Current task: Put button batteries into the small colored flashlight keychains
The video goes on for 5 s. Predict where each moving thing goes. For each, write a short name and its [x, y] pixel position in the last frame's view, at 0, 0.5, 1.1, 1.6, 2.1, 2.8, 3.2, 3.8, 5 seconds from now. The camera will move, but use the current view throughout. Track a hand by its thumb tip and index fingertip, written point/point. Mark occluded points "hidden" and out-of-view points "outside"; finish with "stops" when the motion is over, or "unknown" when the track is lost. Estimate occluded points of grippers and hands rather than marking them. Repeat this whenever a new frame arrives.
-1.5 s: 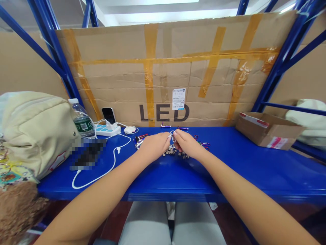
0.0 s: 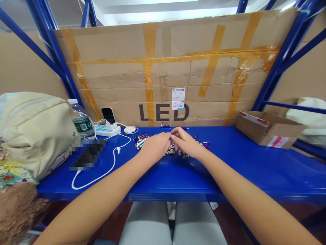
silver flashlight body: [168, 135] [166, 134] [168, 136] [166, 138] [155, 138] [134, 149] stops
silver carabiner with flashlight cap: [175, 137] [172, 132] [173, 133] [180, 131] [177, 139] [173, 139] [172, 138] hidden hidden
purple mini flashlight: [166, 126] [166, 126] [166, 126] [166, 126] [166, 126] [166, 126] [166, 126] [166, 126] [173, 126]
left hand: [169, 140]/[169, 138] [168, 136]/[169, 132] [169, 137]/[171, 136] [167, 140]/[168, 138] [157, 140]/[157, 138] [173, 141]/[175, 138] [172, 138]/[174, 136] [163, 129]/[163, 128] [167, 129]/[170, 126]
right hand: [171, 135]/[170, 135] [172, 133]/[168, 134] [174, 137]/[175, 141] [182, 134]/[185, 139] [177, 140]/[181, 146] [172, 139]/[177, 147] [172, 137]/[177, 147] [198, 139]/[203, 143] [187, 138]/[189, 141]

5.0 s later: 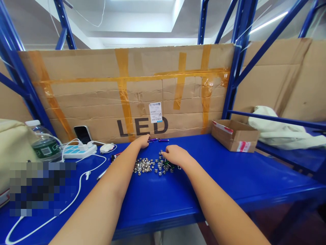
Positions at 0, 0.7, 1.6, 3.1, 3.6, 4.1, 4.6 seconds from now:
purple mini flashlight: [152, 140] [155, 144] [143, 154] [144, 160] [145, 159] [147, 157] [139, 155]
left hand: [147, 143]/[150, 139] [153, 146]/[155, 146] [143, 156]/[147, 154] [146, 162]/[149, 159] [146, 160]/[150, 157] [148, 159]/[147, 156] [142, 150]/[143, 158]
right hand: [162, 152]/[166, 155] [163, 151]/[165, 149] [150, 156]/[153, 158] [158, 146]/[164, 159] [151, 157]/[156, 160] [149, 153]/[152, 159] [145, 150]/[149, 156]

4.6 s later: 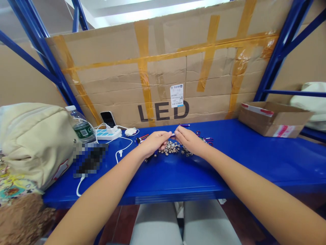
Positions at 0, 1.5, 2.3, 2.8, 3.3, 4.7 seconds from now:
purple mini flashlight: [172, 135] [164, 143] [153, 135] hidden hidden hidden
purple mini flashlight: [185, 125] [185, 125] [185, 125] [185, 125] hidden [177, 138]
left hand: [173, 131]/[173, 139] [167, 145]/[167, 144] [157, 137]/[157, 136] [161, 130]/[158, 130] [187, 127]/[188, 127] [173, 139]/[173, 144]
right hand: [175, 132]/[179, 138] [193, 152]/[200, 153] [192, 153]/[196, 152] [190, 136]/[195, 139] [200, 117]/[201, 122] [173, 134]/[181, 142]

